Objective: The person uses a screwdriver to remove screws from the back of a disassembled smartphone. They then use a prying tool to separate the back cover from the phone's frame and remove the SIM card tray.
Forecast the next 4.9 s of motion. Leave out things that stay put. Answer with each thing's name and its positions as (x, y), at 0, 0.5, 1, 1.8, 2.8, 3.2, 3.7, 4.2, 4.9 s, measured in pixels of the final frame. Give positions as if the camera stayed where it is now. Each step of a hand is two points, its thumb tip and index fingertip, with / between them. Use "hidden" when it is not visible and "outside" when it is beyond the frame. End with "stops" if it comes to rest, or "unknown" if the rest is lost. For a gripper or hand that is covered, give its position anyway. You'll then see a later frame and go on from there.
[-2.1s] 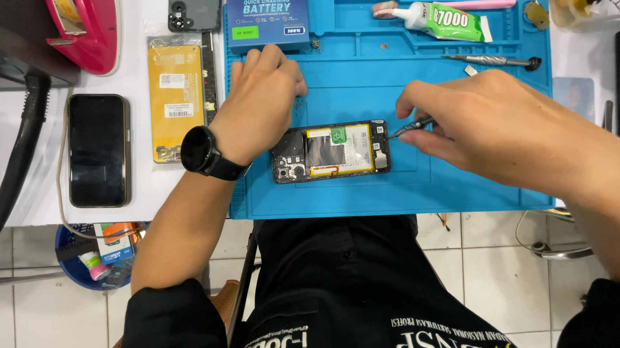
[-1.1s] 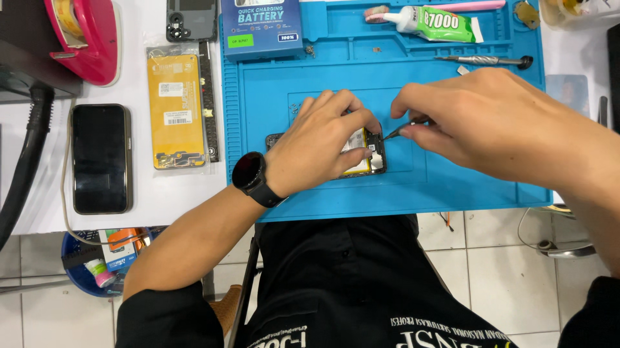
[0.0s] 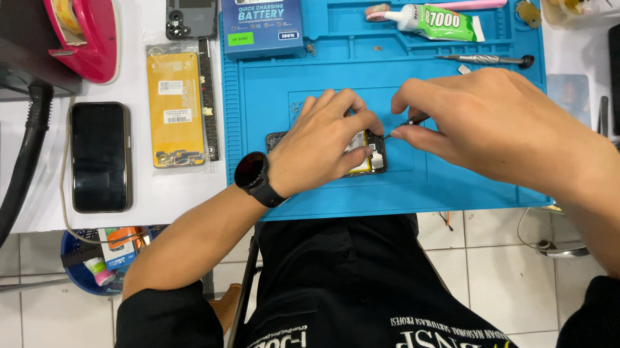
precision screwdriver with black and silver handle: (417, 120) (427, 128) (425, 132) (413, 140) (418, 138) (420, 141) (420, 139) (421, 138) (426, 135)
left hand: (367, 153)/(378, 134) (380, 132)/(377, 134) (375, 129)/(376, 137) (377, 133)/(385, 132) (261, 98)/(279, 99) (267, 91)/(285, 92) (365, 123)/(344, 131) (372, 159)/(384, 146) (385, 162)/(382, 148)
right hand: (408, 139)/(405, 111) (420, 136)/(421, 121) (414, 140)/(416, 131) (406, 151)/(425, 152) (406, 157)/(403, 134) (410, 167)/(403, 134) (404, 157)/(409, 131) (410, 162)/(407, 124) (413, 150)/(414, 132)

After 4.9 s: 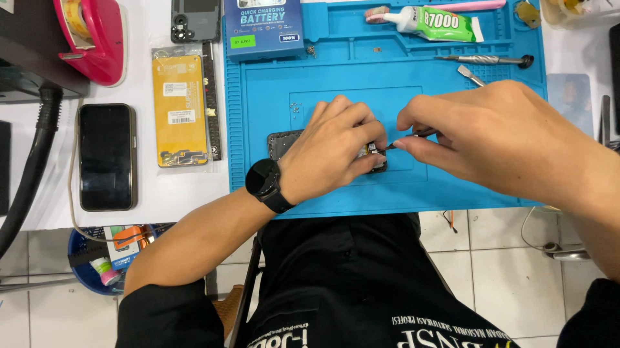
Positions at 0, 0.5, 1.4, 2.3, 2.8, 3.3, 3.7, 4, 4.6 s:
precision screwdriver with black and silver handle: (422, 133) (441, 132) (414, 154) (420, 149) (405, 155) (389, 161) (393, 158) (397, 155) (387, 162)
left hand: (383, 161)/(380, 147) (318, 97)/(307, 102) (337, 119)/(322, 116) (363, 173)/(377, 128) (364, 169)/(374, 132) (363, 175)/(376, 132) (364, 173)/(374, 133) (364, 175)/(374, 136) (369, 171)/(372, 154)
right hand: (410, 149)/(411, 131) (423, 144)/(427, 129) (399, 167)/(414, 155) (397, 155)/(406, 147) (389, 160)/(407, 150) (394, 173)/(421, 177) (395, 160)/(443, 160) (385, 174)/(421, 161) (396, 163)/(386, 147)

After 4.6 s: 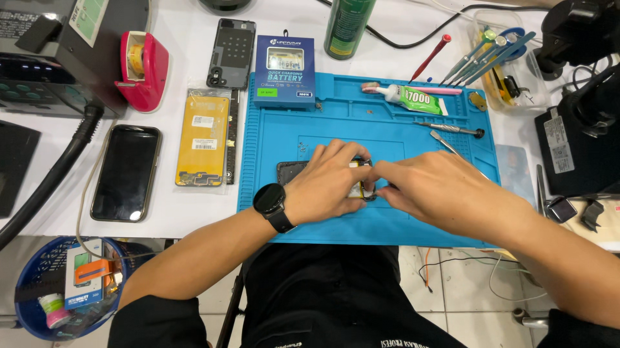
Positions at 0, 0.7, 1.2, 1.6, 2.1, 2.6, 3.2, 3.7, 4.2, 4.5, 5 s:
precision screwdriver with black and silver handle: (380, 194) (390, 188) (400, 184) (416, 179) (427, 176) (415, 184) (410, 184) (409, 184) (396, 188) (399, 187) (393, 191)
left hand: (362, 205)/(366, 190) (366, 201)/(368, 193) (368, 203)/(362, 196) (368, 188)/(361, 188) (318, 139)/(307, 141) (309, 137)/(297, 145) (354, 188)/(364, 169) (355, 197)/(367, 172) stops
right hand: (387, 195)/(379, 183) (398, 204)/(372, 183) (382, 196)/(387, 177) (403, 185)/(408, 177) (422, 177)/(428, 172) (404, 190)/(407, 180) (400, 187)/(404, 178) (396, 185)/(401, 178) (397, 196)/(391, 190) (389, 192)/(393, 183) (399, 213)/(381, 181)

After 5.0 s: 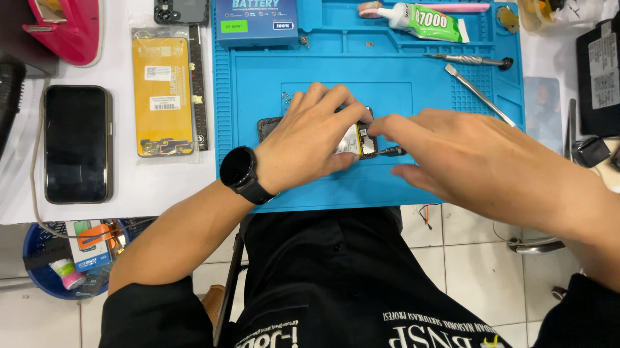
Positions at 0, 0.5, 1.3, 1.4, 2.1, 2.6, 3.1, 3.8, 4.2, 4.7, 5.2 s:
precision screwdriver with black and silver handle: (397, 151) (403, 147) (402, 147) (402, 147) (401, 147) (404, 147) (402, 148) (437, 148) (431, 152) (434, 152) (450, 140)
left hand: (351, 157)/(363, 124) (351, 159)/(367, 124) (352, 159)/(365, 124) (353, 159)/(365, 125) (351, 159)/(366, 124) (353, 158)/(366, 125) (352, 158)/(365, 124) (349, 156)/(371, 152) (351, 154)/(377, 152) (373, 144)/(367, 150) (368, 138)/(367, 148)
right hand: (404, 177)/(383, 140) (402, 158)/(392, 140) (395, 174)/(393, 138) (390, 169)/(400, 143) (399, 160)/(396, 145) (388, 172)/(404, 140) (415, 158)/(393, 147) (430, 146)/(433, 149) (425, 148)/(428, 149) (433, 145)/(437, 148) (456, 135)/(458, 137)

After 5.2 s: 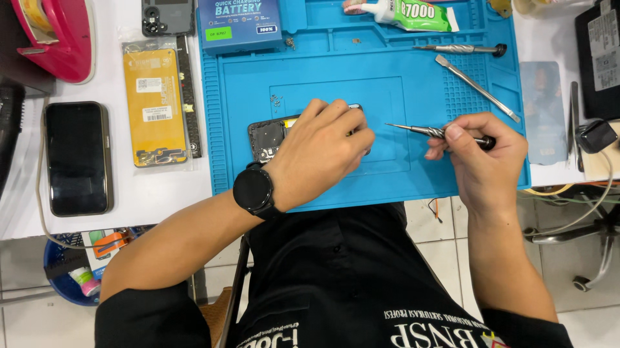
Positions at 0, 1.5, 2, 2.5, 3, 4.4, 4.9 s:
precision screwdriver with black and silver handle: (441, 133) (441, 132) (420, 134) (386, 116) (387, 117) (410, 142) (406, 137)
left hand: (357, 137)/(355, 147) (345, 133)/(355, 149) (356, 131)/(357, 138) (361, 134)/(359, 136) (362, 133)/(361, 137) (366, 133)/(361, 143) (366, 134)/(365, 131)
right hand: (446, 128)/(449, 130) (447, 127)/(451, 129) (414, 138)/(418, 129) (370, 136)/(371, 139) (377, 136)/(380, 140) (388, 138)/(389, 141) (396, 135)/(397, 139)

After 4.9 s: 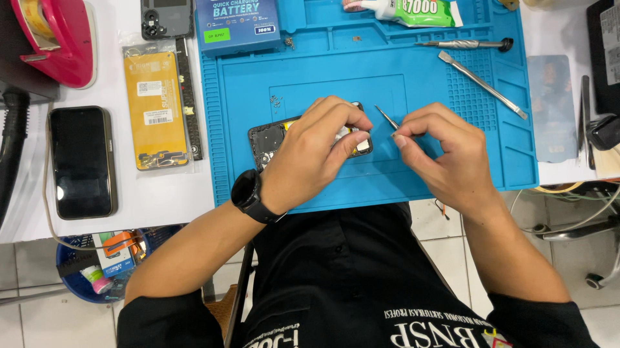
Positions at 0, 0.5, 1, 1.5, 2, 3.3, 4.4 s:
precision screwdriver with black and silver handle: (407, 137) (410, 138) (402, 147) (402, 147) (402, 147) (437, 131) (434, 132)
left hand: (365, 136)/(364, 132) (358, 153)/(337, 170) (218, 247)/(209, 220) (226, 238)/(231, 257) (228, 238)/(231, 251) (334, 166)/(328, 112) (326, 147)/(338, 117)
right hand: (397, 135)/(398, 139) (401, 132)/(404, 137) (381, 119)/(383, 122) (289, 96)/(291, 95) (276, 104)/(291, 95) (439, 134)/(430, 120) (369, 134)/(364, 106)

